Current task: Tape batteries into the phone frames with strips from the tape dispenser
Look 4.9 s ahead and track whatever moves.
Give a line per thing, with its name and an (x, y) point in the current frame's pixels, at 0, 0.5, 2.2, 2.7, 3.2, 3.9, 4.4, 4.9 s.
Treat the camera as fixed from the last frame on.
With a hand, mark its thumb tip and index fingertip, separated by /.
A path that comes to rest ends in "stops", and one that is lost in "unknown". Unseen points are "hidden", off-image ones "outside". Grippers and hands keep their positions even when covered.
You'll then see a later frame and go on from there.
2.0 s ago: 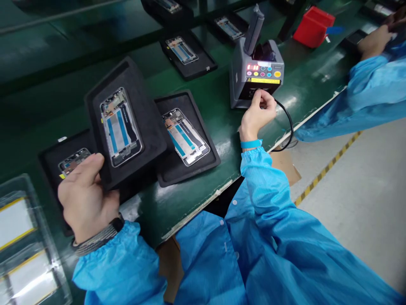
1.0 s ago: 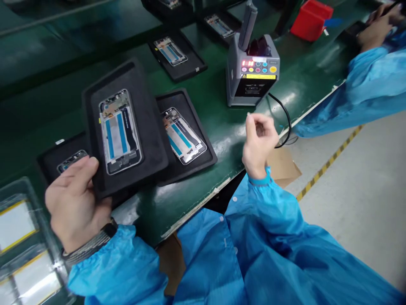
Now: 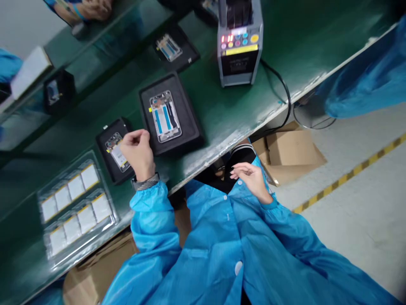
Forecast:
grey electric tape dispenser: (240, 42) (240, 42) (240, 42) (239, 52) (231, 62) (236, 31) (239, 24) (239, 30)
left hand: (144, 134)/(144, 132) (117, 160)/(122, 167) unknown
right hand: (234, 170)/(234, 168) (230, 164)/(229, 167) (241, 136)/(247, 132) (240, 68)/(253, 24) (239, 74)/(244, 41) outside outside outside

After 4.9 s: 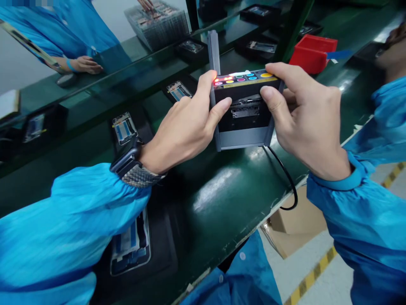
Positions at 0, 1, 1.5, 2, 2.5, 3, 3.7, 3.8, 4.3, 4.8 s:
grey electric tape dispenser: (244, 106) (221, 110) (210, 114) (204, 117) (206, 112) (202, 108) (194, 111) (194, 111) (191, 106) (207, 103)
left hand: (230, 104)/(227, 78) (232, 99)/(226, 77) (231, 94)/(227, 69) (233, 93)/(226, 63) (232, 96)/(225, 65) (231, 96)/(226, 70) (233, 95)/(229, 72) (234, 95)/(229, 72) (233, 95)/(227, 68) (232, 96)/(224, 77)
right hand: (265, 91)/(261, 69) (244, 102)/(255, 99) unknown

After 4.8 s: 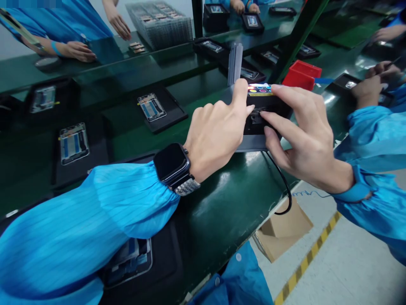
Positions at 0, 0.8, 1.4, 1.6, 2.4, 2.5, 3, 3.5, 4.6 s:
right hand: (266, 132)/(253, 116) (260, 135)/(250, 116) (265, 121)/(258, 116) (261, 118)/(263, 119) (270, 113)/(271, 119) (273, 114)/(272, 118) (266, 115)/(266, 117) (272, 115)/(272, 111) (262, 134)/(256, 115)

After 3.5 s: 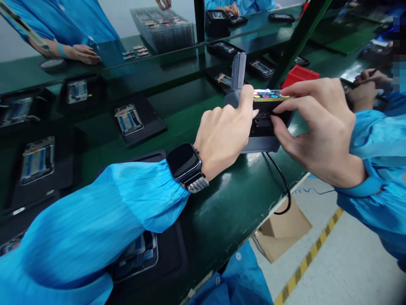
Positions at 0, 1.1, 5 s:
grey electric tape dispenser: (263, 117) (260, 116) (259, 128)
black tray with blue-striped phone frame: (40, 161) (40, 161) (91, 126)
left hand: (261, 111)/(249, 94) (255, 113)/(243, 94) (67, 126)/(65, 131)
right hand: (274, 118)/(274, 114) (265, 136)/(259, 118) (94, 123)/(107, 125)

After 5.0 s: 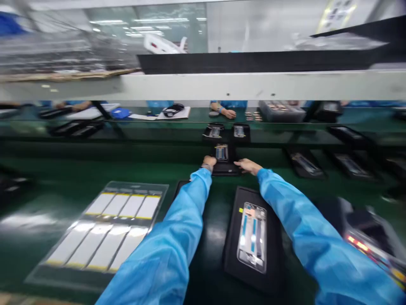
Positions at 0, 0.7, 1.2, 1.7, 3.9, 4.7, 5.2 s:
black tray with blue-striped phone frame: (222, 154) (239, 201) outside (273, 266) (299, 252) hidden hidden
black tray with phone frame and battery: hidden hidden hidden hidden (202, 228) (242, 221) (244, 222)

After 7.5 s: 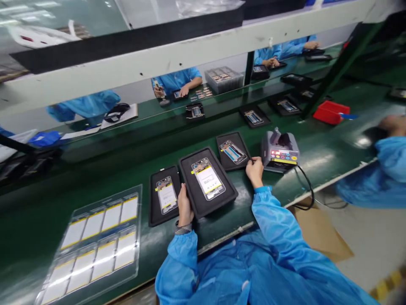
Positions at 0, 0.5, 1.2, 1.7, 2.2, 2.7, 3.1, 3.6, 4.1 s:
right hand: (250, 161)/(251, 158) (273, 174)/(271, 177) (290, 163)/(288, 150) (281, 178)/(277, 167) (277, 173)/(274, 161) (277, 174)/(273, 162) (279, 173)/(275, 162) (278, 173)/(273, 163) (275, 171)/(272, 162)

